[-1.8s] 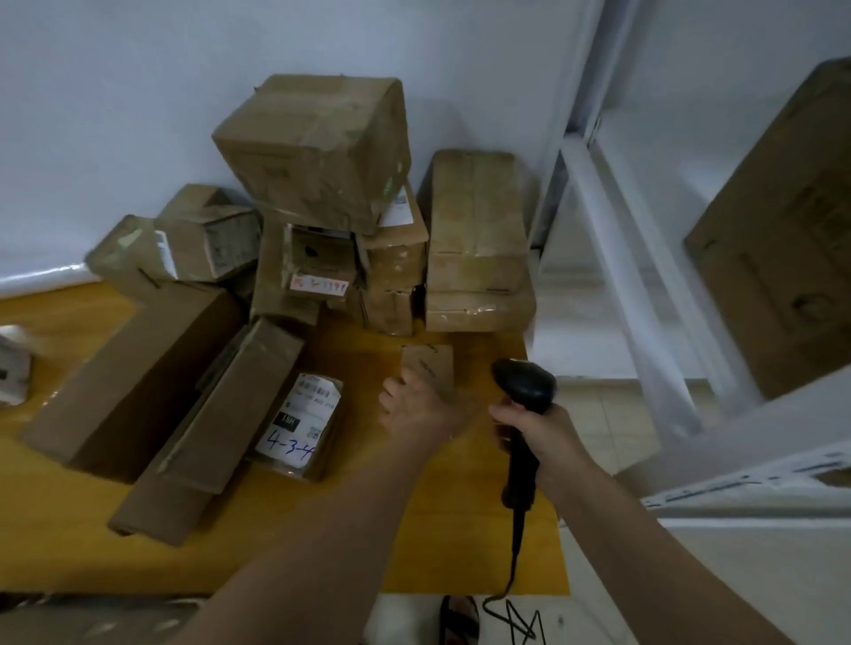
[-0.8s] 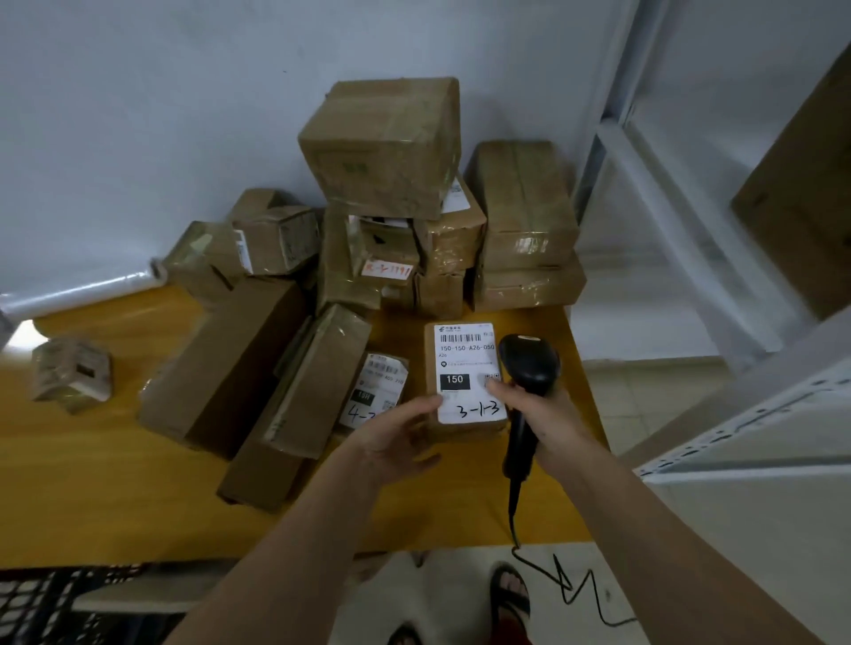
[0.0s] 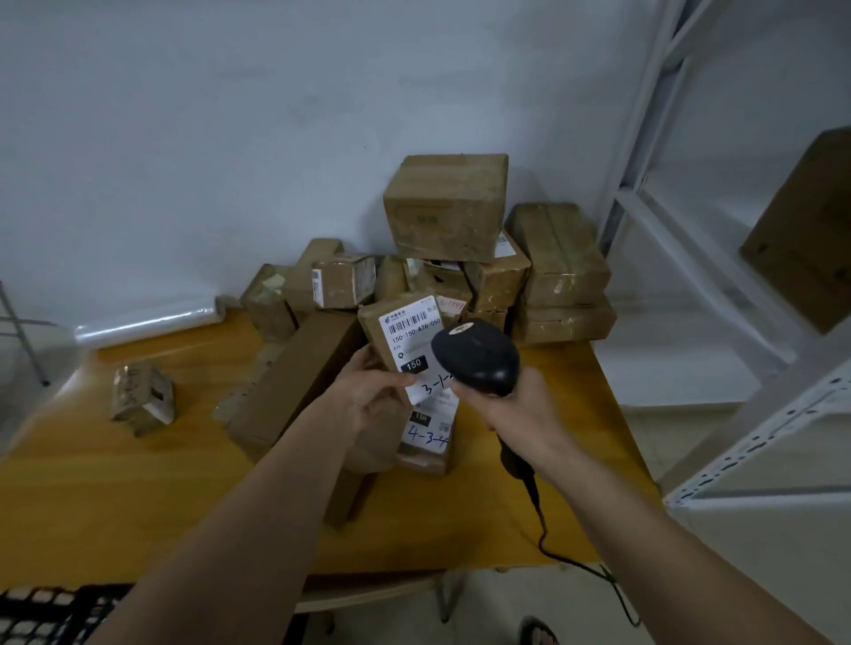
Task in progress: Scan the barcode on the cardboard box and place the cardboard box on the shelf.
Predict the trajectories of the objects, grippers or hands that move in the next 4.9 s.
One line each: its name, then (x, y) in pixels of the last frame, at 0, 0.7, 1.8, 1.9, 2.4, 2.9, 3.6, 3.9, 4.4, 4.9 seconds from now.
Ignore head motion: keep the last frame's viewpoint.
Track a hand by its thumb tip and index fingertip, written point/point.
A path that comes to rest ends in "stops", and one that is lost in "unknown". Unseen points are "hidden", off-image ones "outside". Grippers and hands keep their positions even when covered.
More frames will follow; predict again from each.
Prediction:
black handheld barcode scanner: (489, 383) (465, 404) outside outside hidden hidden hidden hidden hidden hidden
small cardboard box labelled 3-1-3: (408, 347) (366, 337) outside outside outside hidden hidden hidden hidden hidden
left hand: (417, 387)/(395, 349) (378, 377)/(355, 335) outside/(723, 432) outside/(802, 455) outside unknown
right hand: (446, 388)/(455, 371) (420, 408)/(423, 408) outside outside outside unknown

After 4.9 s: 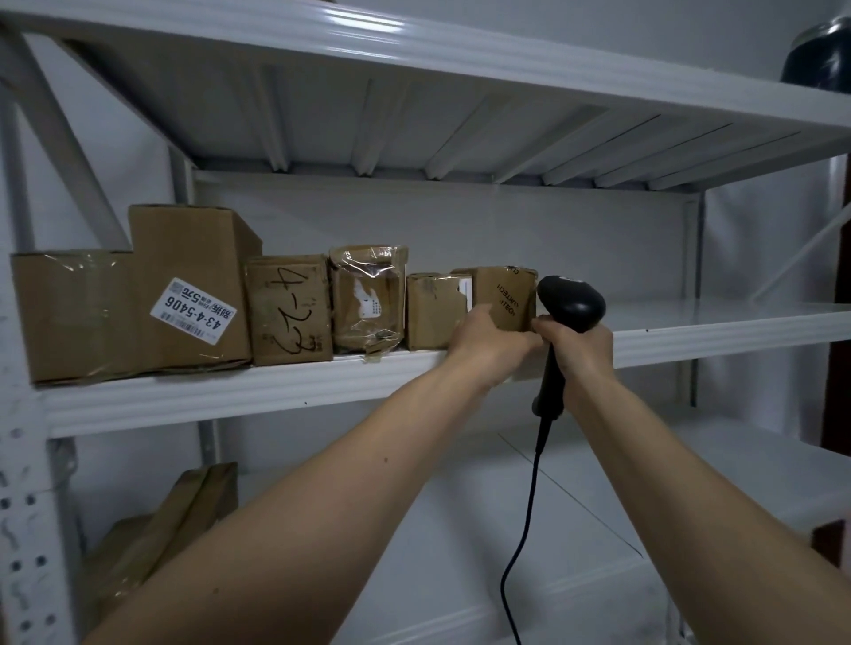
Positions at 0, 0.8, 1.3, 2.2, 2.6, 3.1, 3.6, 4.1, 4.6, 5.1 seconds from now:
black handheld barcode scanner: (562, 332) (355, 579) outside outside outside outside outside outside outside outside
left hand: (540, 331)/(496, 304) (298, 587)/(304, 561) outside outside outside outside outside outside outside outside
right hand: (534, 322)/(540, 318) (311, 584)/(317, 568) outside outside outside outside outside outside outside outside

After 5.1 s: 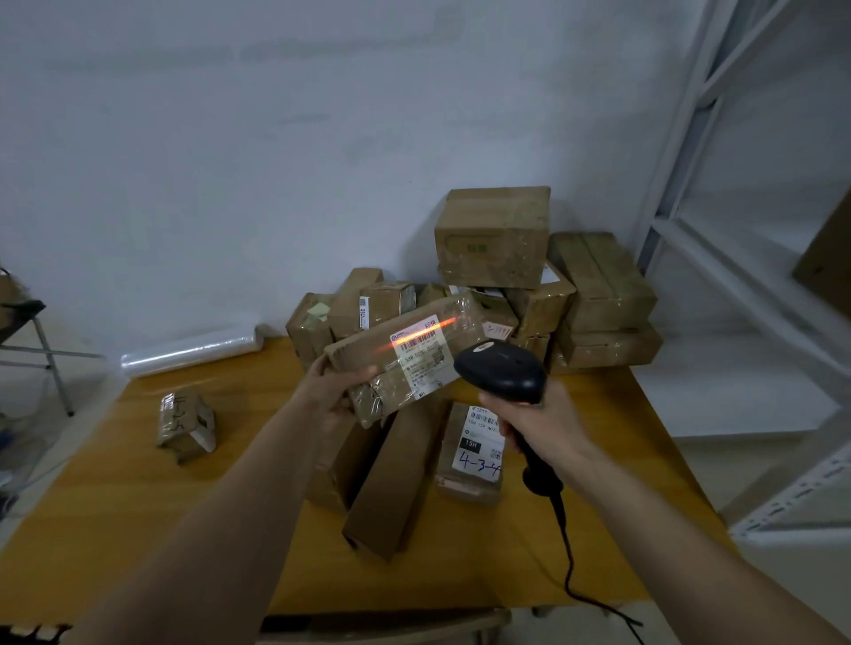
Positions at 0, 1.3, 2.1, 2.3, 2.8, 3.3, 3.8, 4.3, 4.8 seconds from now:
black handheld barcode scanner: (515, 399) outside outside outside outside outside outside outside (649, 448)
oblong taped cardboard box with white label: (407, 356) (762, 485) outside outside outside outside outside stops
left hand: (379, 376)/(358, 352) (745, 494)/(696, 428) outside outside outside outside outside (776, 489)/(799, 479) (516, 470)/(518, 448)
right hand: (479, 401)/(491, 415) outside outside outside outside outside outside outside (614, 461)/(617, 455)

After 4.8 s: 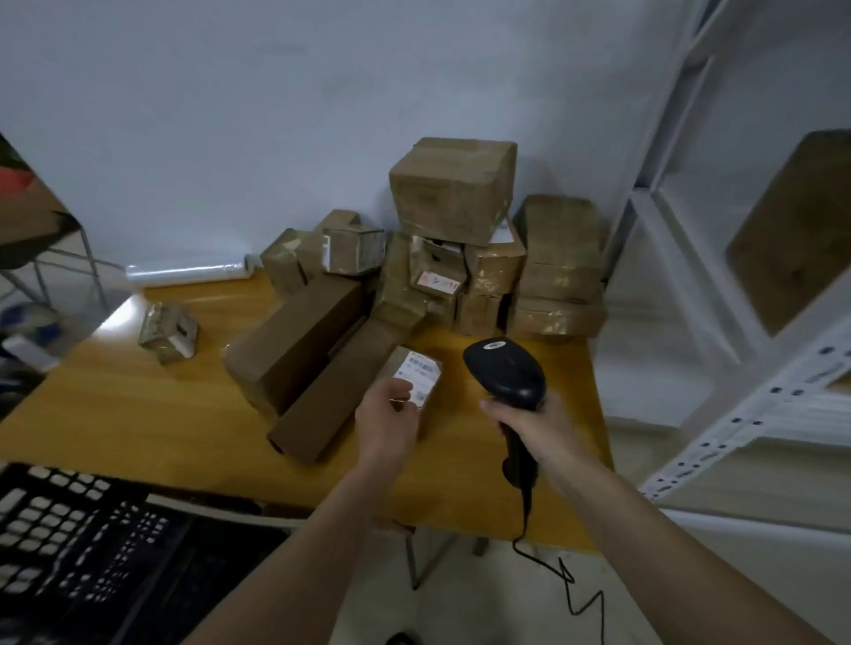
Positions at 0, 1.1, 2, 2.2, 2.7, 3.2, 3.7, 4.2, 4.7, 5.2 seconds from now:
black handheld barcode scanner: (512, 399) (449, 390) (447, 336) (444, 338) (450, 357) (575, 388) outside outside outside outside
small taped cardboard box labelled 4-3-4: (412, 383) (411, 384) (390, 327) (376, 312) (378, 320) (497, 392) (825, 568) outside outside outside
left hand: (404, 404)/(409, 385) (403, 388)/(384, 379) (394, 341)/(379, 332) (379, 330)/(365, 318) (379, 338)/(362, 319) (485, 404)/(479, 355) (830, 564)/(775, 513) outside outside outside
right hand: (476, 405)/(485, 401) (425, 376)/(429, 381) (414, 329)/(420, 341) (411, 333)/(418, 350) (416, 353)/(420, 371) (521, 375)/(521, 388) outside outside outside outside

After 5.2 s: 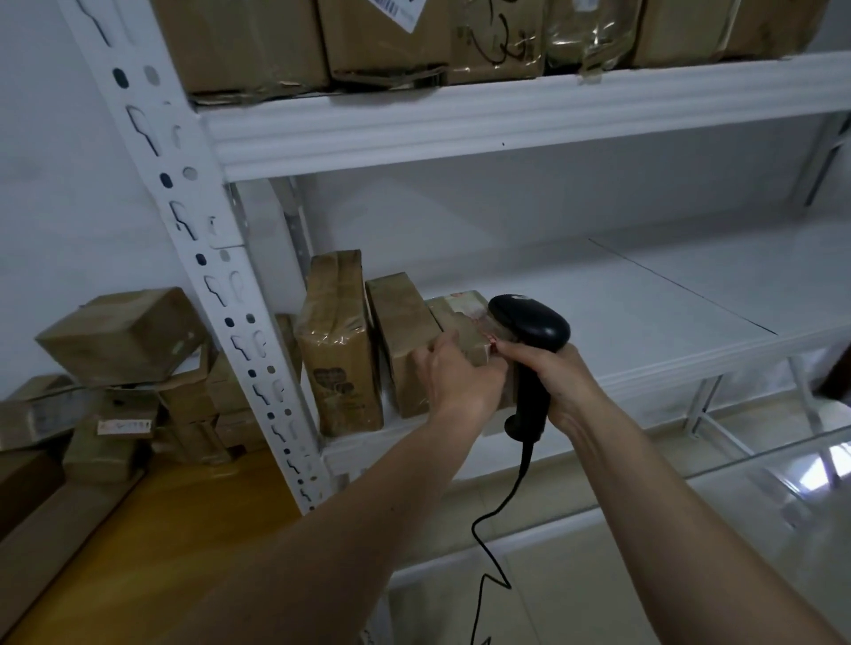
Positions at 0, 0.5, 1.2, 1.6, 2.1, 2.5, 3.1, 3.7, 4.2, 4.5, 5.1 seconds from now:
black handheld barcode scanner: (531, 352) (513, 346) (255, 472) (109, 479) (42, 492) (97, 404) (154, 313) (144, 339) (166, 465) (176, 546) (185, 521)
small taped cardboard box labelled 4-3-4: (471, 339) (460, 343) (450, 357) stops
large cardboard box labelled 3-2-4: (124, 336) (124, 336) (124, 336) (124, 336) (124, 336) (124, 336) (121, 335) (102, 359) (126, 486) (137, 559) (136, 566)
left hand: (495, 354)/(451, 326) (450, 371)/(446, 353) (266, 506)/(268, 493) (111, 513)/(125, 508) (7, 542)/(1, 542) (28, 471)/(31, 466) (66, 320)/(34, 329) (34, 365)/(14, 365) (33, 501)/(37, 481) (53, 570)/(65, 546) (74, 573)/(61, 591)
right hand: (491, 348)/(497, 338) (474, 343)/(486, 337) (213, 509)/(210, 472) (58, 508)/(78, 494) outside/(16, 505) (63, 409)/(76, 409) (121, 307)/(143, 306) (117, 330)/(131, 325) (134, 460)/(162, 446) (149, 543)/(167, 537) (157, 515)/(176, 511)

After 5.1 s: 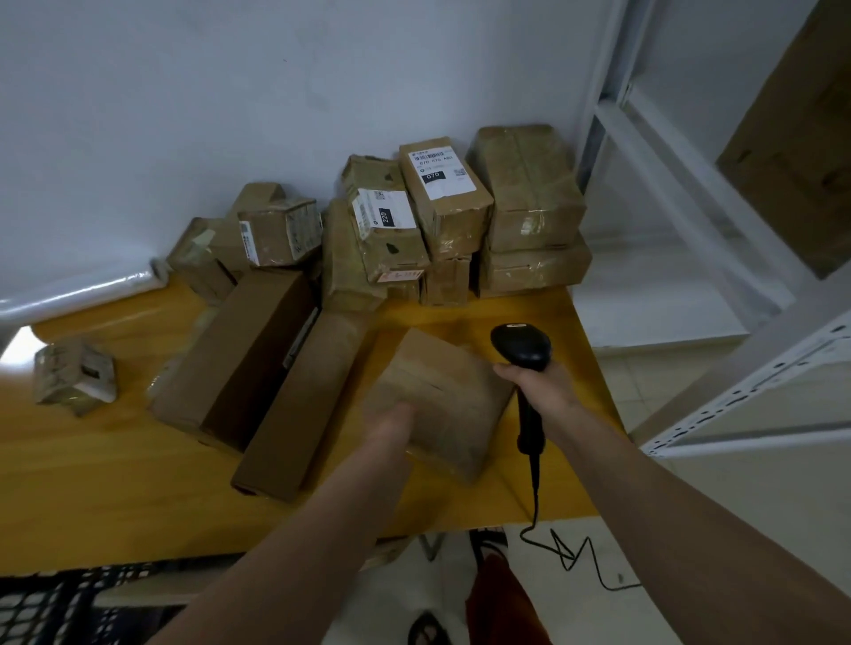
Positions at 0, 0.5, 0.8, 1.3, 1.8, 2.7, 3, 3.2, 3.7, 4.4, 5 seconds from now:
black handheld barcode scanner: (527, 375) (514, 382) (496, 390) (484, 395) (482, 379) (506, 407) (508, 417) (504, 432) (721, 498) outside hidden
large cardboard box labelled 3-2-4: (440, 403) (436, 375) (435, 384) (427, 393) (429, 398) (433, 397) (438, 399) (437, 405) (590, 497) outside outside
left hand: (416, 408)/(388, 418) (430, 388)/(407, 398) (443, 379)/(423, 412) (448, 419)/(408, 396) (445, 441)/(403, 406) (445, 448)/(397, 416) (447, 457)/(397, 411) (446, 464)/(405, 410) (627, 553)/(579, 476) outside outside
right hand: (492, 364)/(507, 361) (479, 392)/(491, 370) (469, 412)/(478, 398) (446, 402)/(456, 380) (432, 371)/(445, 383) (455, 398)/(464, 409) (463, 409)/(477, 396) (461, 425)/(474, 413) (660, 477)/(667, 462) outside unknown

